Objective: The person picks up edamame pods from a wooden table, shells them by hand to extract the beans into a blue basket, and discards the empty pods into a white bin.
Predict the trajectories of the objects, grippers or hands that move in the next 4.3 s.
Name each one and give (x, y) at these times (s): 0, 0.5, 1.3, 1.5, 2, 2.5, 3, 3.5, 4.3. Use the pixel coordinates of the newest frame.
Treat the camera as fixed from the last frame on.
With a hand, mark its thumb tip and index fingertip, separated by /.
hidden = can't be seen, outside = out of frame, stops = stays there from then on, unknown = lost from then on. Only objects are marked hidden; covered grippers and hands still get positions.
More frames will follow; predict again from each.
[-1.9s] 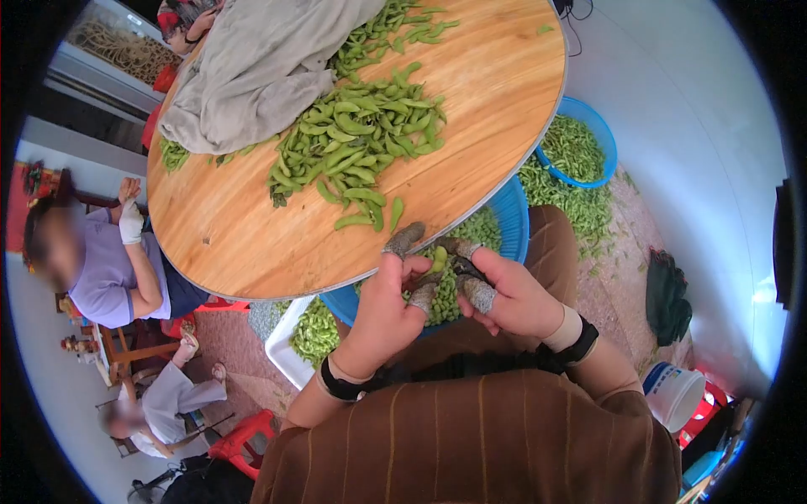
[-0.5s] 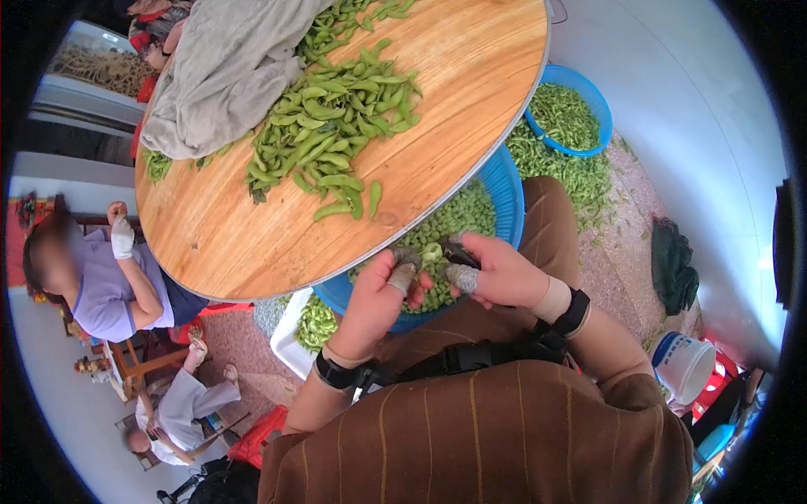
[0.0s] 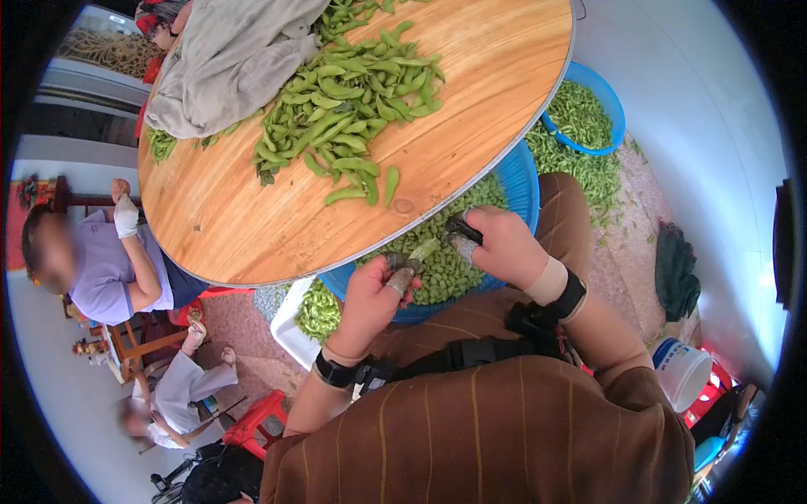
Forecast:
small black shelling knife: (464, 229) (467, 256) (398, 164) (450, 195) (463, 243) (455, 255) (466, 245) (428, 264) (413, 169)
green edamame pod: (391, 184) (391, 184) (388, 192) (399, 203) (427, 234) (427, 256) (438, 267) (419, 285) hidden
green edamame pod: (357, 165) (357, 165) (357, 165) (357, 165) (357, 165) (357, 165) (357, 165) (357, 165) (372, 185)
left hand: (411, 275)/(416, 269) (447, 300)/(452, 306) (339, 294)/(329, 287) (400, 264)/(399, 252) (411, 270)/(425, 256) (409, 258)/(418, 277) (410, 256)/(429, 288) (411, 281)/(422, 285) (337, 256)/(333, 231)
right hand: (457, 244)/(471, 233) (454, 282)/(459, 287) (398, 181)/(408, 165) (430, 231)/(447, 217) (463, 274)/(452, 249) (457, 275)/(436, 267) (449, 270)/(450, 255) (432, 280)/(439, 262) (395, 197)/(400, 178)

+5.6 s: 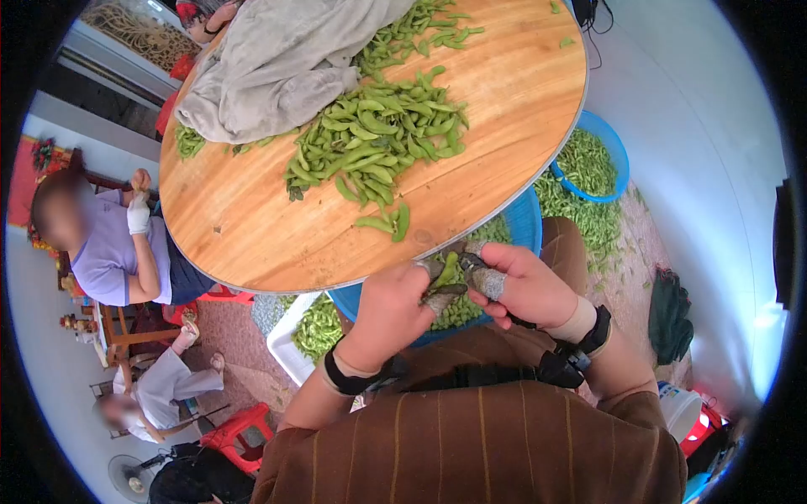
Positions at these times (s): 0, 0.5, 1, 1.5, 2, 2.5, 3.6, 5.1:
small black shelling knife: (474, 263) (480, 275) (474, 285) (473, 285) (468, 288) (481, 293) (476, 289) (478, 276)
left hand: (438, 297)/(427, 290) (442, 303)/(435, 289) (439, 284)/(444, 297) (428, 305)/(426, 290) (438, 299)/(427, 295) (418, 287)/(425, 289) (445, 297)/(457, 278) (419, 310)/(432, 310)
right hand: (474, 277)/(465, 282) (485, 286)/(479, 288) (472, 293)/(460, 291) (469, 290)/(460, 295) (464, 301)/(459, 305) (471, 284)/(459, 285) (474, 290)/(464, 292) (480, 285)/(485, 274)

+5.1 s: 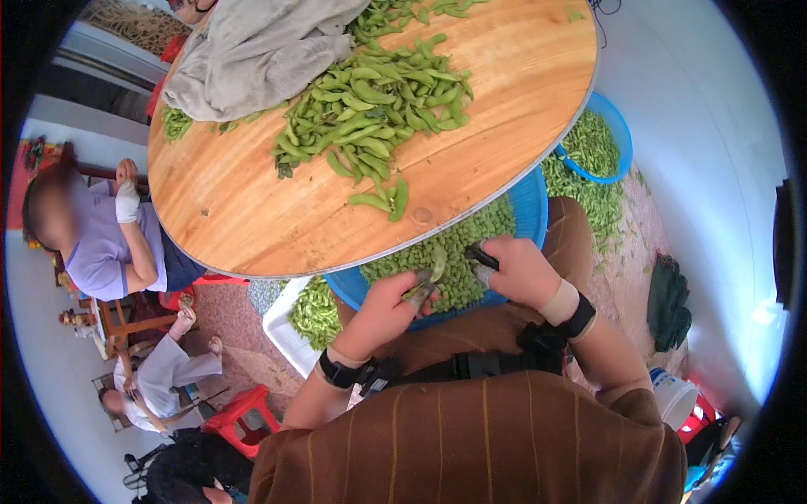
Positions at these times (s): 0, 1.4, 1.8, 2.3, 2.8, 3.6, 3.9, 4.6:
small black shelling knife: (482, 258) (411, 156) (434, 158) (475, 227) (473, 241) (469, 240) (468, 249) (466, 268)
green edamame pod: (400, 200) (400, 200) (411, 197) (432, 242) (441, 230) (441, 245) (441, 252) (440, 264)
left hand: (418, 295)/(432, 294) (399, 247)/(417, 240) (401, 247)/(418, 242) (384, 228)/(412, 234) (432, 260)/(441, 265) (437, 271)/(444, 266) (421, 276)/(412, 265) (431, 288)/(421, 283)
right hand: (483, 268)/(488, 256) (413, 174)/(424, 152) (428, 181)/(439, 159) (455, 253)/(450, 209) (474, 262)/(447, 230) (465, 257)/(443, 255) (467, 262)/(455, 264) (468, 280)/(453, 281)

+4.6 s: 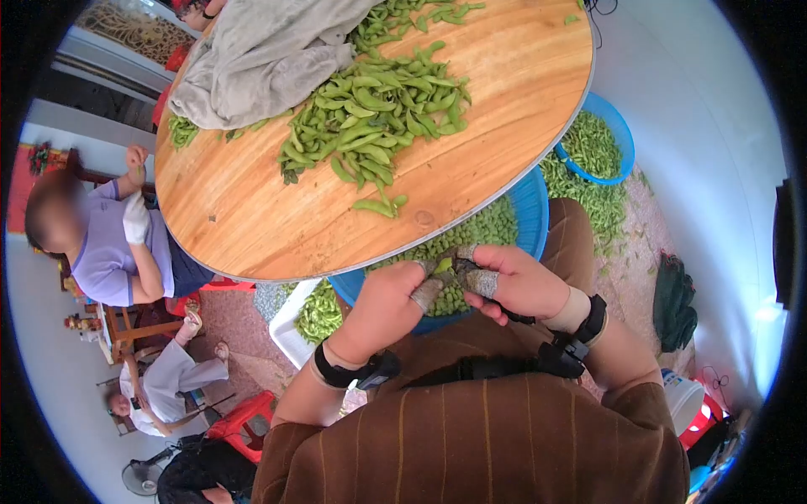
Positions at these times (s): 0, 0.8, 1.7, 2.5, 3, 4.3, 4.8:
small black shelling knife: (467, 268) (471, 254) (466, 257) (446, 214) (457, 236) (462, 263) (472, 262)
green edamame pod: (443, 266) (442, 281) (374, 304) hidden hidden hidden hidden
long green edamame pod: (373, 207) (373, 207) (373, 207) (409, 222) (397, 310) (414, 317) (415, 321)
short green edamame pod: (400, 202) (400, 202) (400, 202) (408, 223) (414, 237) (437, 266) (442, 270)
left hand: (434, 288)/(424, 284) (430, 308)/(447, 305) (362, 327)/(374, 301) (398, 243)/(397, 221) (404, 264)/(420, 258) (417, 286)/(422, 281) (427, 279)/(440, 274)
right hand: (469, 279)/(455, 281) (468, 268)/(477, 253) (468, 267)/(468, 256) (433, 226)/(426, 204) (449, 265)/(439, 229) (475, 297)/(446, 285) (452, 286)/(452, 263)

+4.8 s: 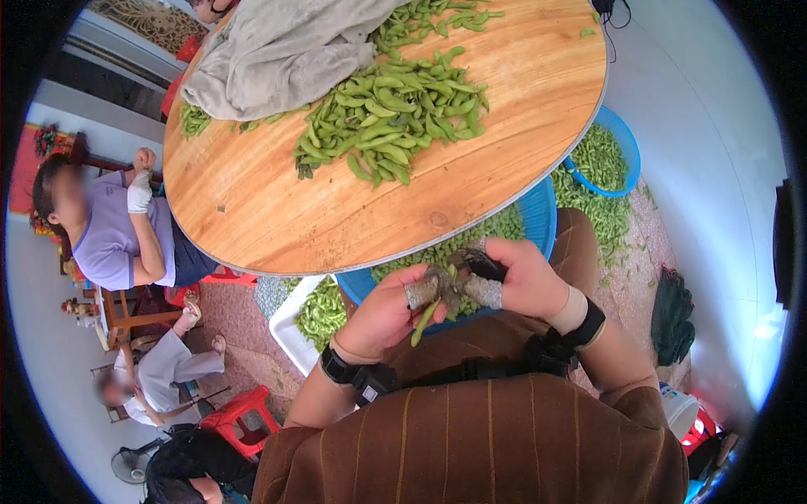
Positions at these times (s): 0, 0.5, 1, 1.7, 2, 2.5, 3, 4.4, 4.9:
small black shelling knife: (484, 265) (482, 282) (493, 246) (484, 273) (480, 269) (489, 262) (480, 270) (496, 259) (488, 264)
long green edamame pod: (424, 321) (445, 285) (466, 261) (459, 277) (454, 273) (460, 268) (443, 270) (429, 262) (435, 263)
short green edamame pod: (453, 272) (420, 249) hidden hidden hidden hidden hidden (454, 263) (455, 260)
left hand: (439, 279)/(451, 276) (427, 263)/(436, 249) (445, 291)/(456, 282) (444, 295)/(454, 289) (446, 284)/(443, 274) (442, 296)/(456, 297) (423, 299)/(443, 298) (443, 285)/(453, 270) (437, 283)/(445, 262)
right hand: (464, 287)/(465, 265) (457, 303)/(453, 271) (474, 276)/(462, 252) (482, 285)/(465, 284) (479, 282)/(467, 284) (481, 279)/(479, 284) (472, 286)/(483, 269) (480, 278)/(478, 264) (496, 286)/(468, 271)

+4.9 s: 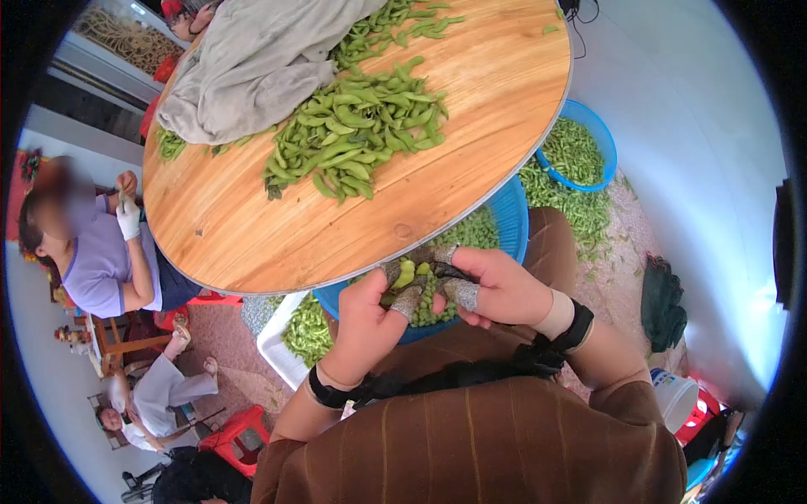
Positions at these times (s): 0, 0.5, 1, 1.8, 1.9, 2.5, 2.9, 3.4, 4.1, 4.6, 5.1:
small black shelling knife: (453, 272) (446, 283) (443, 272) (450, 273) (446, 279) (449, 278) (442, 282) (444, 288) (384, 137) (438, 244) (421, 254)
long green edamame pod: (405, 273) (385, 280) (393, 283) (403, 287) (399, 284) (410, 288) (403, 284) (389, 302) hidden hidden hidden
short green edamame pod: (424, 270) (420, 288) (419, 273) (422, 279) (419, 285) (427, 300) (418, 296) (408, 302) hidden hidden hidden
green edamame pod: hidden hidden hidden hidden hidden hidden hidden hidden hidden (373, 245) (394, 248)
left hand: (406, 294)/(412, 272) (410, 299)/(417, 282) (401, 303)/(399, 294) (413, 301)/(422, 293) (414, 300)/(424, 295) (417, 308)/(425, 311) (402, 309)/(415, 294) (400, 326)/(409, 316) (304, 323)/(304, 300) (376, 270)/(387, 255) (390, 283)/(394, 270)
right hand: (462, 293)/(433, 280) (449, 299)/(430, 298) (444, 286)/(428, 285) (438, 292)/(436, 288) (434, 298)/(438, 296) (444, 297)/(442, 282) (443, 298)/(444, 282) (447, 295)/(445, 281) (371, 156)/(368, 138) (428, 266)/(417, 242) (426, 273)/(390, 240)

